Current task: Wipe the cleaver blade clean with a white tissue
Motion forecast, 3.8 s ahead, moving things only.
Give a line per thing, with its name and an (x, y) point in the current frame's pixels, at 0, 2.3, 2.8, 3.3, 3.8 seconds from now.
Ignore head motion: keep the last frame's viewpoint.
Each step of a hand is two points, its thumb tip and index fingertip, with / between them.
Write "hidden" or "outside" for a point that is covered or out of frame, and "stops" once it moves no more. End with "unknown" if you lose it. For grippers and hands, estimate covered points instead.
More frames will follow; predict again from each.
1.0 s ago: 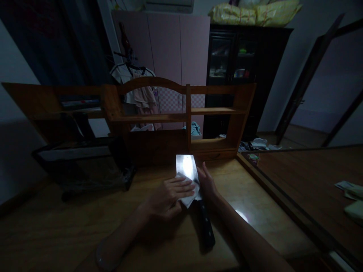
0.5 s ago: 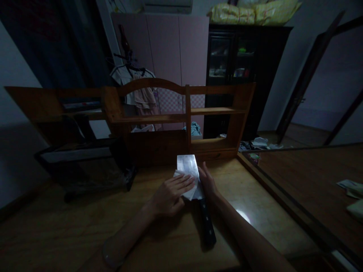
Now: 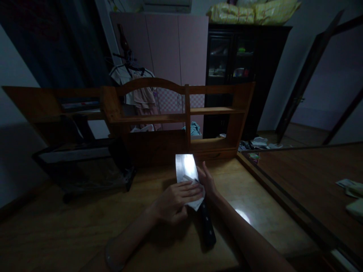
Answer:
steel cleaver with black handle: (199, 193) (193, 199) (193, 205) (194, 198) (194, 201)
white tissue: (194, 194) (171, 170) (178, 174) (174, 171) (169, 169)
left hand: (185, 211)/(206, 196) (171, 176)/(178, 166) (179, 183)/(189, 171) (174, 181)/(184, 169) (171, 178)/(178, 166)
right hand: (202, 162)/(190, 168) (185, 180)/(183, 174) (183, 188)/(180, 177) (187, 181)/(186, 172) (186, 185)/(183, 174)

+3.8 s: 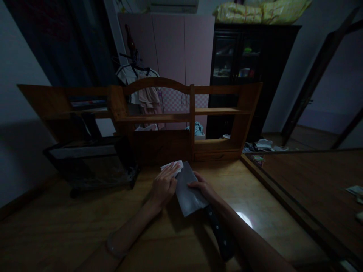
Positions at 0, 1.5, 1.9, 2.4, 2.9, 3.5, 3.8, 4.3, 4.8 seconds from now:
steel cleaver with black handle: (197, 202) (198, 207) (199, 203) (200, 197) (201, 195) stops
white tissue: (173, 168) (177, 169) (183, 173) (186, 175) (187, 177) (189, 182) stops
left hand: (174, 177)/(182, 165) (178, 178)/(188, 167) (182, 183)/(194, 172) (186, 186)/(196, 174) (188, 189)/(197, 176) (192, 193)/(201, 180) (192, 197)/(201, 184) (190, 195)/(202, 186) (188, 188)/(198, 177)

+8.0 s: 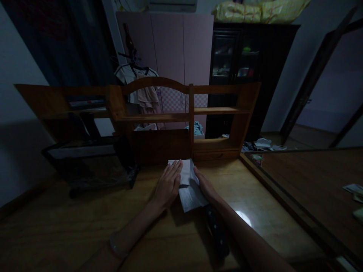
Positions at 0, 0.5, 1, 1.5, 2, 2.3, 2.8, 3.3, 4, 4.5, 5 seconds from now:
steel cleaver with black handle: (198, 199) (198, 205) (197, 208) (198, 208) (198, 209) (198, 209) (196, 207) (196, 206) (198, 208) (197, 206) (199, 198)
right hand: (195, 168)/(187, 167) (195, 169)/(183, 168) (182, 189)/(179, 176) (182, 192)/(180, 175) (181, 195)/(180, 177) (180, 196)/(179, 178) (179, 193)/(179, 177) (180, 191)/(182, 175) (180, 194)/(180, 177) (181, 191)/(182, 176) (189, 175)/(189, 170)

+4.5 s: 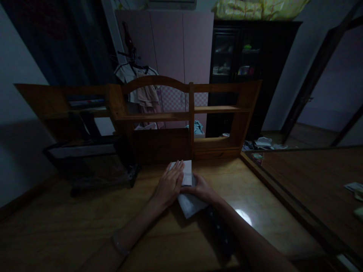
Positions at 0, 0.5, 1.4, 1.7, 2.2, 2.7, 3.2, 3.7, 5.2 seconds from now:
steel cleaver with black handle: (198, 204) (199, 197) (199, 201) (201, 195) (200, 197) (202, 197) (204, 194) (200, 197) (203, 194)
white tissue: (184, 172) (182, 171) (191, 181) (185, 176) (189, 177) (194, 184) (192, 181) (191, 177) (193, 186)
left hand: (183, 175)/(187, 164) (181, 175)/(186, 163) (189, 184)/(199, 172) (181, 178)/(191, 167) (185, 180)/(194, 169) (189, 187)/(200, 175) (186, 185)/(198, 173) (188, 181)/(197, 168) (188, 191)/(202, 184)
right hand: (181, 190)/(183, 174) (189, 173)/(190, 169) (203, 165)/(187, 169) (208, 160)/(190, 166) (206, 162)/(189, 166) (205, 163)/(191, 168) (208, 162)/(199, 163) (204, 164)/(193, 164) (208, 162)/(195, 164)

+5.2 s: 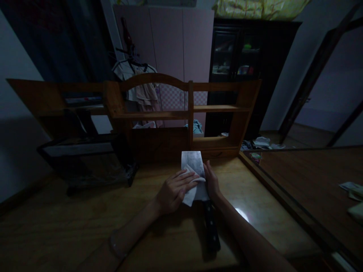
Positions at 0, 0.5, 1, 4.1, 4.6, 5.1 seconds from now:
white tissue: (192, 185) (183, 172) (184, 173) (189, 194) (199, 200) (190, 194)
left hand: (187, 190)/(201, 183) (181, 179)/(191, 167) (182, 179)/(190, 166) (183, 201)/(198, 193) (194, 207)/(209, 197) (183, 207)/(196, 195)

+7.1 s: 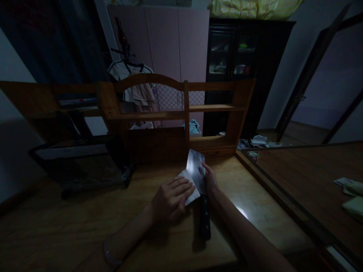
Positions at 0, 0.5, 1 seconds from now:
white tissue: (189, 188) (191, 186) (193, 178)
left hand: (184, 199)/(199, 189) (189, 199)/(199, 187) (183, 188)/(196, 179)
right hand: (201, 163)/(194, 167) (203, 165)/(196, 168) (208, 164)/(201, 165)

